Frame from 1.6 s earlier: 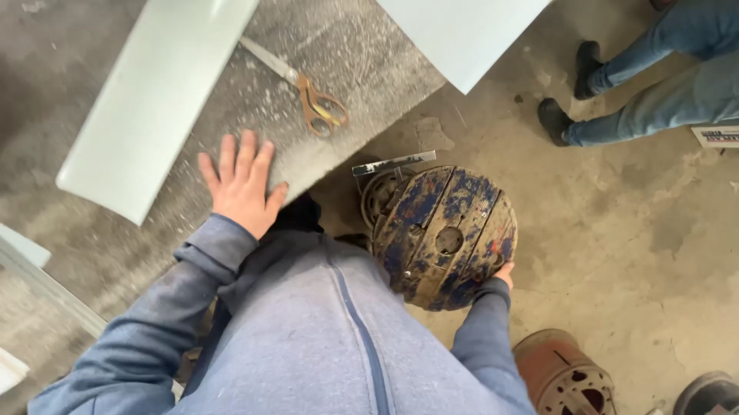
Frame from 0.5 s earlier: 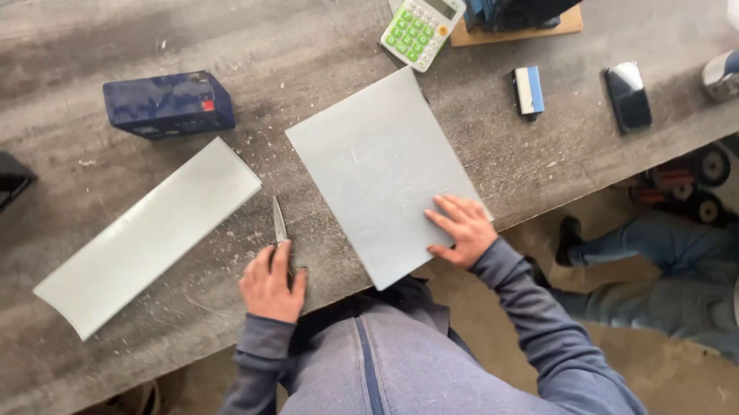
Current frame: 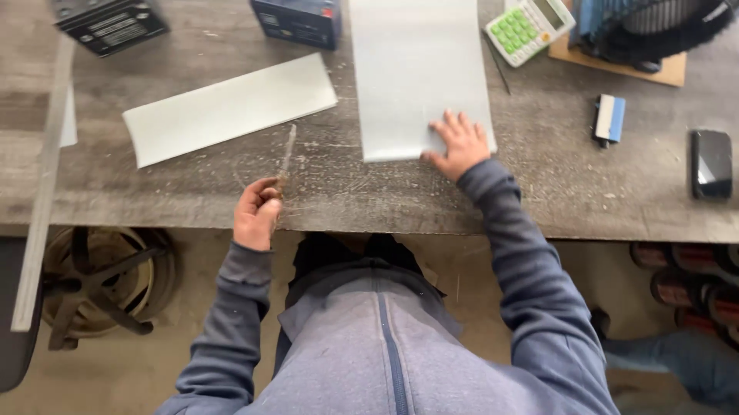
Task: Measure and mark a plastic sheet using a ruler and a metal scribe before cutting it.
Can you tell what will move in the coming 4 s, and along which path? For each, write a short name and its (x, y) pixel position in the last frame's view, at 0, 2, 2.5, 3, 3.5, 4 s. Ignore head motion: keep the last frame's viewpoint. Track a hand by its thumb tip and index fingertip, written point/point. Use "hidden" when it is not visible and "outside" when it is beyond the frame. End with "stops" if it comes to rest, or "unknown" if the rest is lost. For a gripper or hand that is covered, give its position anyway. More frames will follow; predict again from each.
brown-handled scissors: (281, 179) (58, 170) stops
large translucent plastic sheet: (420, 71) (389, 59) stops
long translucent plastic strip: (231, 110) (293, 154) (288, 163) (328, 175) (332, 212) (341, 220)
stack of translucent plastic strips: (231, 110) hidden (230, 68) stops
right hand: (424, 151)/(434, 121) (384, 177)/(391, 158) (358, 188)/(365, 155) (380, 204)/(398, 159) (406, 236)/(412, 186) (412, 244)/(411, 200)

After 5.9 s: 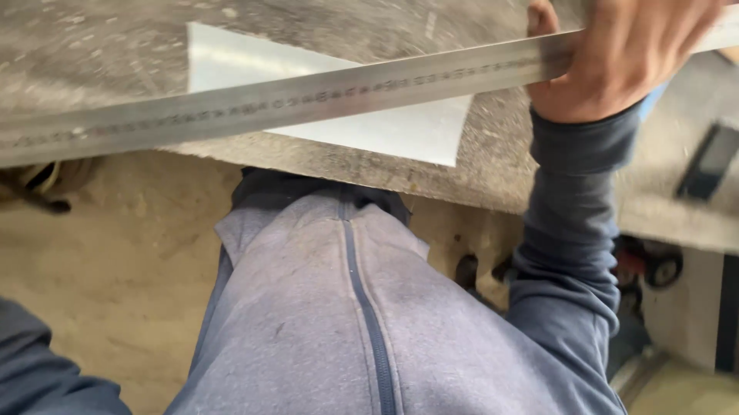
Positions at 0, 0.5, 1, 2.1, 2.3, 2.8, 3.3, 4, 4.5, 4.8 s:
long translucent plastic strip: (329, 98) (329, 98) (329, 98) (283, 112) (282, 105) (305, 103) (321, 122) (324, 132) (325, 121) (303, 117)
long steel ruler: (312, 98) (299, 112) (306, 114) (295, 105) (298, 102) (321, 116) (343, 122) (343, 131) (338, 121) (308, 109)
right hand: (542, 25)/outside (416, 140)/(456, 132) (408, 142)/(438, 117) (403, 128)/(415, 102) (404, 128)/(416, 102) (413, 140)/(421, 117) (429, 169)/(458, 139) stops

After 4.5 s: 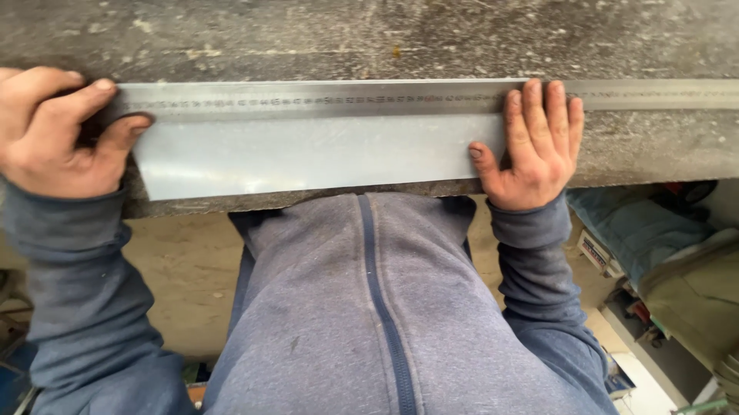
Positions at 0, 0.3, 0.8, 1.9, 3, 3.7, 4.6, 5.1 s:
long translucent plastic strip: (323, 144) (323, 137) (324, 140) (320, 129) (313, 114) (252, 126) (324, 179) (329, 179)
long steel ruler: (341, 100) (306, 101) (298, 109) (341, 90) (10, 82) outside (356, 136) (296, 142)
left hand: (126, 134)/(93, 102) (129, 127)/(86, 92) (122, 140)/(77, 110) (350, 172)/(339, 104) (335, 161)/(311, 91) (360, 199)/(342, 124) (362, 207)/(335, 144) (353, 217)/(327, 150)
right hand: (473, 140)/(515, 91) (471, 141)/(517, 88) (469, 147)/(517, 90) (477, 133)/(519, 83) (25, 130)/outside outside (606, 43)/(643, 3) unknown

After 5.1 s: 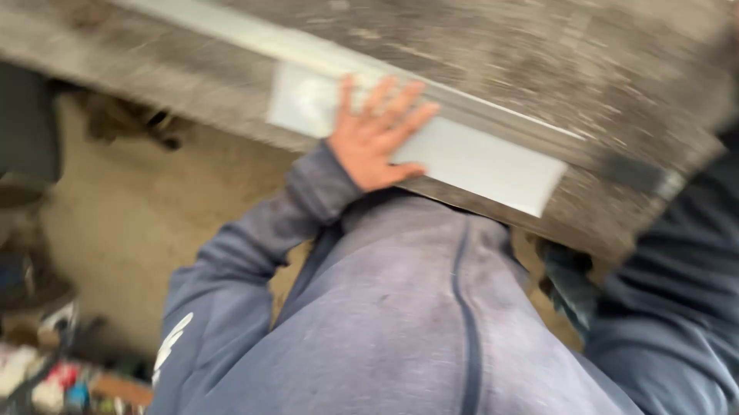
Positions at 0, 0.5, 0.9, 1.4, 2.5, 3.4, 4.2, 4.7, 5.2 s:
long translucent plastic strip: (416, 138) (402, 113) (378, 114) (388, 118) (337, 106) stops
long steel ruler: (410, 90) (378, 68) (382, 71) (397, 85) (359, 83) stops
thin metal scribe: hidden hidden (497, 32) (517, 71) (590, 105) (580, 109) (575, 112) (580, 122) (592, 133)
left hand: (429, 169)/(430, 102) (420, 148)/(414, 82) (412, 156)/(413, 87) (387, 149)/(382, 88) (456, 175)/(482, 130) (455, 174)/(484, 131) (453, 175)/(485, 132) (450, 174)/(488, 132) (446, 172)/(486, 131)

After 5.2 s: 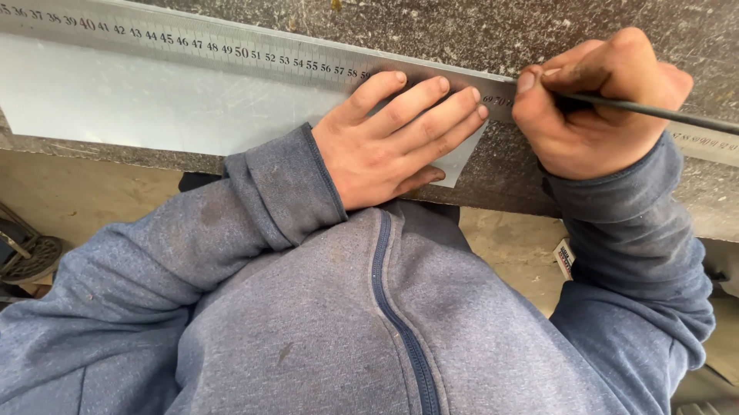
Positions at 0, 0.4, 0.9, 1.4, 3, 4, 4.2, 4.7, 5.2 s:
long translucent plastic strip: (231, 98) (228, 102) (228, 98) (231, 102) (335, 95) (301, 79) (301, 79) (300, 82) (296, 83)
long steel ruler: (248, 53) (247, 57) (248, 53) (247, 59) (382, 70) (404, 98) (404, 98) (401, 101) (397, 102)
thin metal scribe: (641, 108) (640, 98) (616, 93) (624, 107) (527, 162) (529, 155) stops
left hand: (416, 165)/(470, 112) (414, 166)/(466, 113) (415, 162)/(462, 117) (409, 167)/(462, 113) (353, 128)/(367, 62) (345, 118)/(370, 85) (343, 115)/(368, 83) (341, 114)/(364, 87) (341, 119)/(357, 95)
right hand: (530, 83)/(567, 95) (535, 83)/(570, 91) (507, 78)/(539, 82) (513, 82)/(546, 92) (507, 138)/(539, 99) (510, 132)/(524, 116) (510, 125)/(525, 115) (507, 127)/(521, 118) (506, 127)/(519, 118)

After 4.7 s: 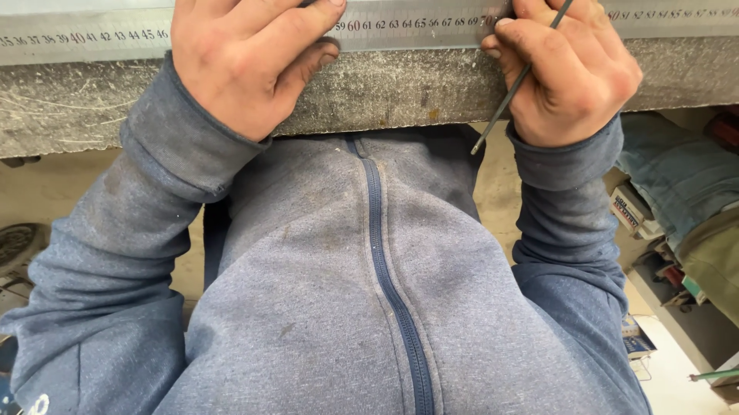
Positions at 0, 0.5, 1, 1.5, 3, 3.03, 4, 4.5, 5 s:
long translucent plastic strip: (248, 12) (244, 14) (250, 18) (240, 14) outside outside outside outside outside
long steel ruler: (369, 25) (365, 27) (367, 28) (360, 21) (333, 43) (334, 43) (328, 48) (317, 42) (323, 47)
thin metal scribe: (523, 73) (520, 74) (519, 76) (610, 147) (507, 141) (509, 140) (535, 145) (503, 134) (515, 146)
left hand: (306, 51)/(322, 10) (306, 56)/(316, 20) (307, 53)/(319, 20) (309, 70)/(321, 11) (383, 94)/(397, 45) (382, 92)/(397, 46) (377, 92)/(388, 47) (370, 93)/(388, 46) (365, 92)/(385, 52)
right hand: (496, 42)/(510, 26) (495, 44)/(508, 27) (494, 43)/(508, 27) (575, 106)/(582, 11) (440, 89)/(479, 104) (440, 90)/(479, 105) (474, 87)/(506, 99) (438, 88)/(469, 93) (455, 92)/(490, 107)

